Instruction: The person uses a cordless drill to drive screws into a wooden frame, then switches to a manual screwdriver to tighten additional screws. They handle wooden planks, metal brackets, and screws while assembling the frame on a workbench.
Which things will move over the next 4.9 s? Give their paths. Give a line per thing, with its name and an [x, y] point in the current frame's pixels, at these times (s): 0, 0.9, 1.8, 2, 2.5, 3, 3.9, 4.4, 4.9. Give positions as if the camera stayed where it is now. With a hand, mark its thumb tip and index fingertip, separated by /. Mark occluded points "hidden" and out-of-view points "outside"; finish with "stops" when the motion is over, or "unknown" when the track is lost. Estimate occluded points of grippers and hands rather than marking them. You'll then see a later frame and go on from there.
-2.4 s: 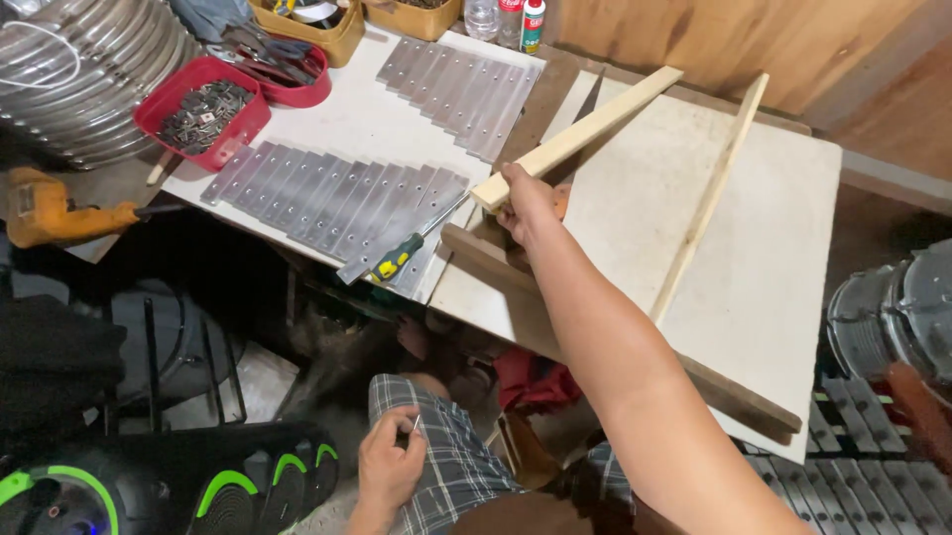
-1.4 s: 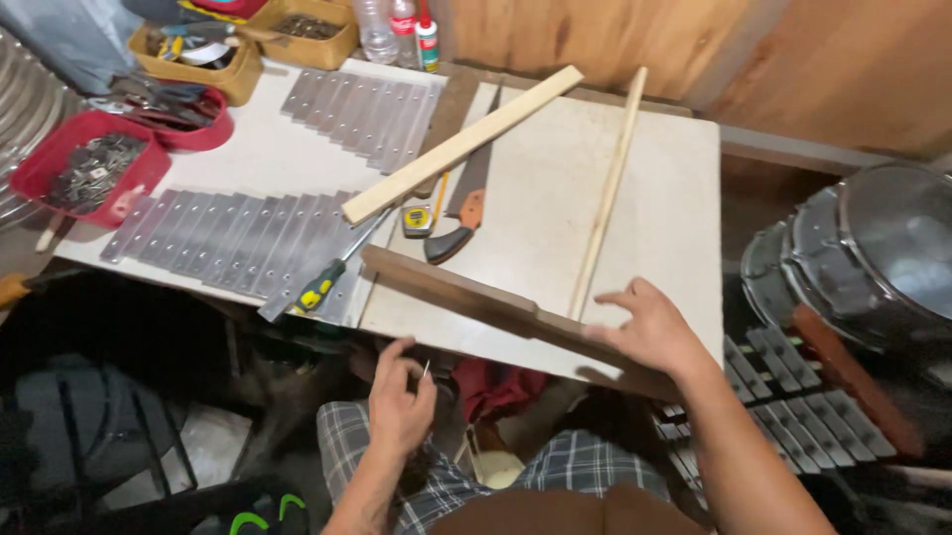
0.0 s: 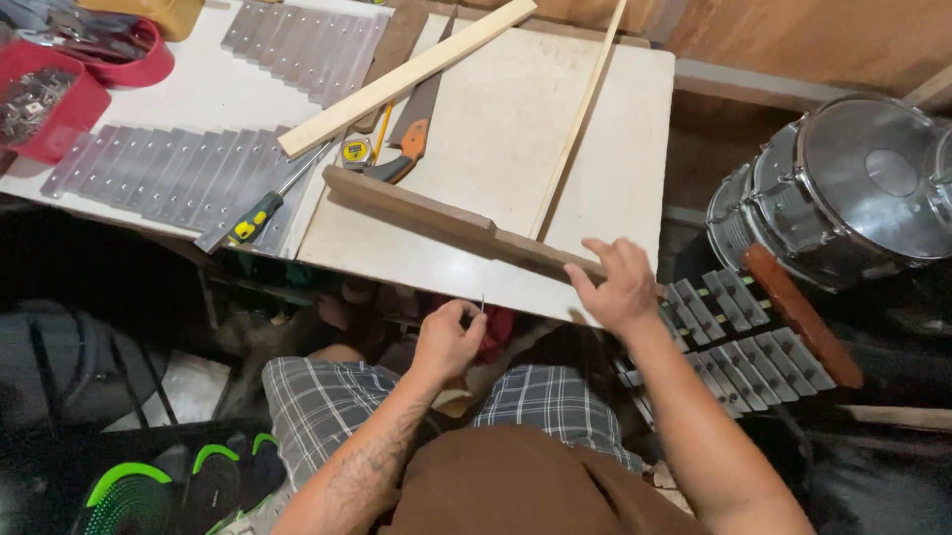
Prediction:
dark wooden frame with pale crosspiece: [476, 233] [475, 238] [453, 231] stops
silver screw: [482, 305] [543, 326] [576, 307] [577, 308] [573, 304] [576, 306] [569, 307] hidden hidden
left hand: [483, 318]/[477, 315] [538, 335]/[533, 331] [571, 320]/[564, 318] [573, 318]/[568, 316] [570, 313]/[566, 311] [577, 315]/[570, 312] [568, 313]/[565, 307] [477, 240]/[490, 234] [272, 222]/[263, 213]
right hand: [563, 275]/[580, 248] [622, 311]/[636, 291] [609, 323]/[614, 318] [594, 327]/[595, 322] [595, 318]/[594, 316] [582, 303]/[574, 314] stops

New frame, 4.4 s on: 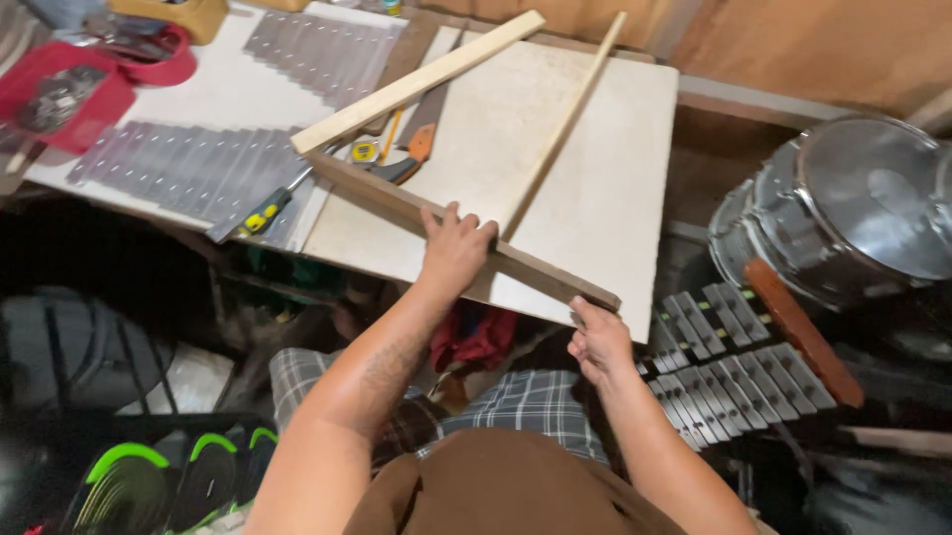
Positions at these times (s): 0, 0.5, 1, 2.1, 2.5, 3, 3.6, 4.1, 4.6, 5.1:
green and yellow screwdriver: [283, 195] [286, 194] [241, 255] [523, 391] [524, 391] [522, 390] [526, 390] [527, 388] [531, 385] [525, 397]
left hand: [480, 238]/[493, 233] [284, 213]/[276, 204] [236, 298]/[226, 285] [493, 439]/[500, 433] [494, 440]/[502, 434] [493, 441]/[498, 438] [491, 440]/[507, 442] [496, 441]/[507, 430] [501, 441]/[509, 427] [489, 453]/[498, 431]
right hand: [574, 298]/[571, 305] [578, 301]/[573, 310] [577, 301]/[576, 313] [578, 295]/[571, 305] [579, 294]/[572, 304] [579, 294]/[570, 304] [577, 299]/[573, 312] [602, 312]/[599, 273] [584, 300]/[596, 300] [584, 311]/[589, 305]

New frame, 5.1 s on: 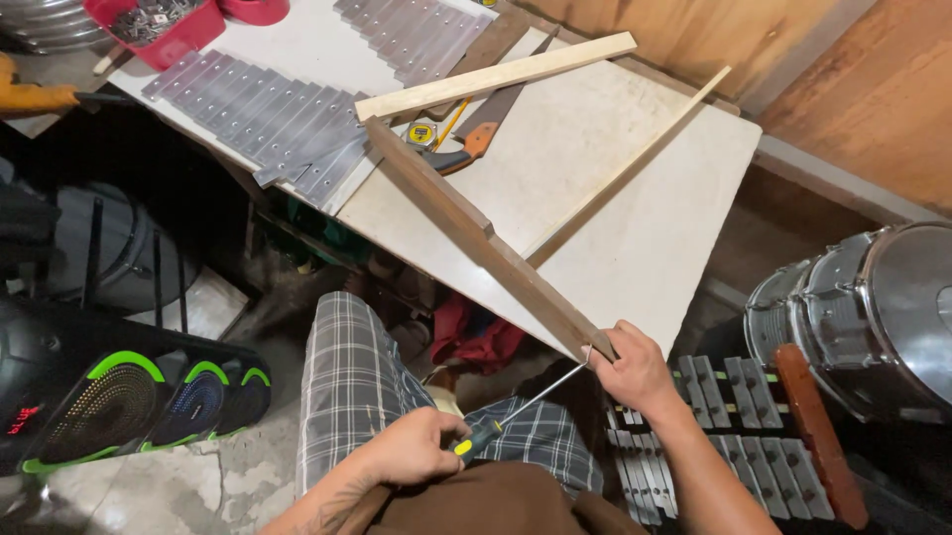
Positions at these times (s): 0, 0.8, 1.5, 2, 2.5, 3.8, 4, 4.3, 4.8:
dark wooden frame with pale crosspiece: [486, 238] [484, 168] [472, 164] stops
green and yellow screwdriver: [506, 421] [463, 356] [434, 331] stops
silver screw: [588, 354] [588, 354] [588, 354] [505, 283] [508, 283] [513, 283] [514, 283] stops
left hand: [456, 465]/[470, 445] [417, 398]/[433, 384] [394, 361]/[404, 341] [391, 354]/[400, 336] [393, 356]/[404, 339] [392, 343]/[408, 337] [394, 338]/[412, 339] [394, 340]/[406, 330] [381, 322]/[396, 327]
right hand: [589, 350]/[596, 345] [548, 289]/[560, 297] [523, 301]/[545, 268] [517, 284]/[518, 283] [519, 283]/[519, 281] [521, 283]/[520, 280] [522, 285]/[532, 275] [532, 291]/[545, 271] [532, 290]/[543, 273]

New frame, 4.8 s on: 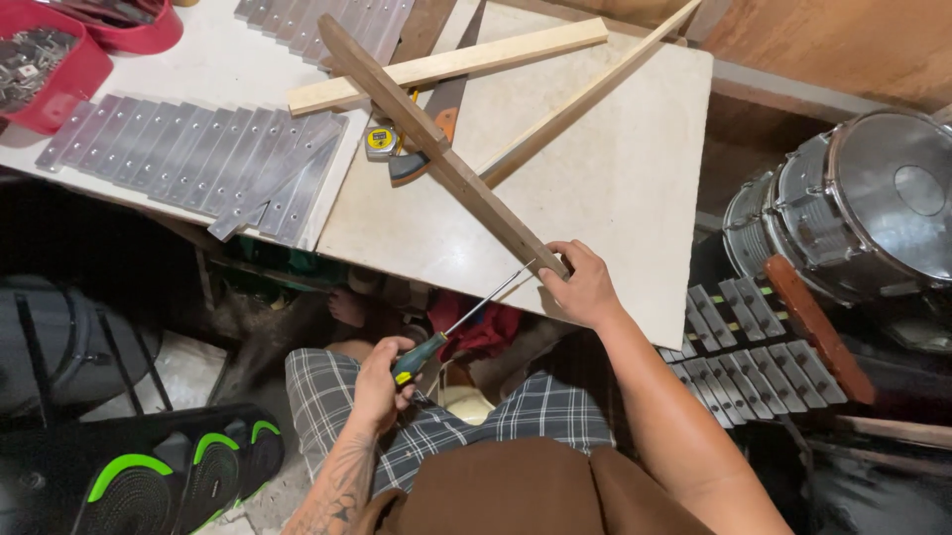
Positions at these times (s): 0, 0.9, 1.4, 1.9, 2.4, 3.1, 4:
green and yellow screwdriver: [448, 331] [443, 325] [447, 326] [445, 324] [448, 326] [408, 295] [429, 225]
left hand: [396, 343]/[411, 343] [413, 363]/[391, 337] [426, 364]/[406, 344] [407, 350]/[400, 340] [409, 347]/[409, 350] [411, 317]/[422, 332] [437, 261]/[441, 258]
right hand: [542, 270]/[547, 250] [545, 267]/[544, 248] [545, 267]/[546, 246] [539, 276]/[540, 245] [530, 265]/[529, 261] [523, 264]/[520, 261] [451, 269]/[452, 266]

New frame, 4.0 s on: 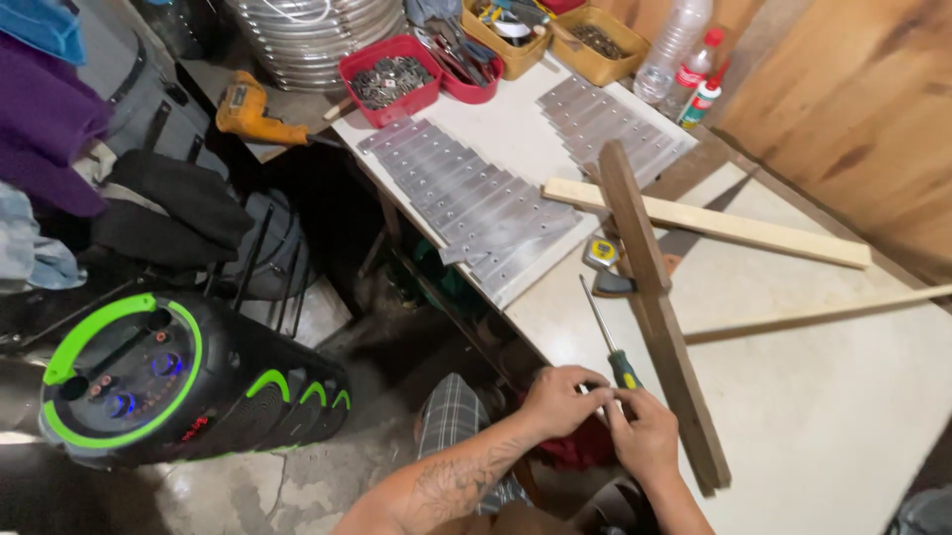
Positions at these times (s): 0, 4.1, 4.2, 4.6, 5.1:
silver screw: hidden [433, 57] [452, 74] [539, 210] [674, 436]
left hand: [605, 389]/[607, 386] [435, 68]/[432, 41] [454, 83]/[454, 57] [536, 215]/[546, 191] [667, 440]/[684, 420]

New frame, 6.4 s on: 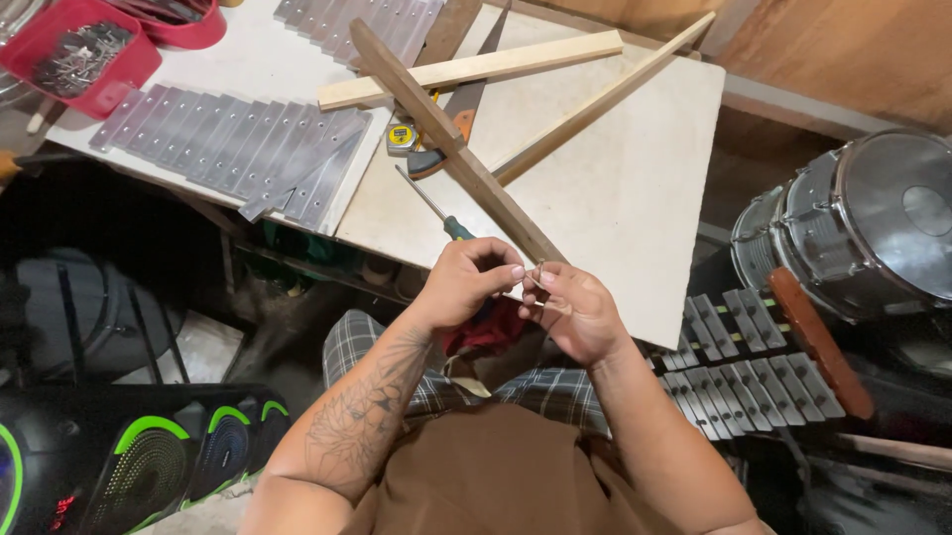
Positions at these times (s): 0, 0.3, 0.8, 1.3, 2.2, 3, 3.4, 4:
green and yellow screwdriver: [445, 218] [445, 218] [445, 218] [445, 218] [421, 233] [446, 332] [446, 330] [450, 324]
silver screw: [533, 278] [523, 291] [513, 346] [518, 324] [526, 283] [518, 273] [518, 273] [526, 268]
left hand: [524, 271]/[524, 265] [521, 290]/[522, 277] [506, 337]/[507, 333] [521, 362]/[524, 352] [466, 249]/[445, 242] [425, 363]/[430, 338] [426, 357]/[431, 332] [428, 352]/[435, 327]
right hand: [545, 276]/[534, 274] [524, 296]/[517, 292] [521, 348]/[520, 344] [532, 341]/[524, 349] [526, 277]/[524, 278] [532, 262]/[525, 265] stops

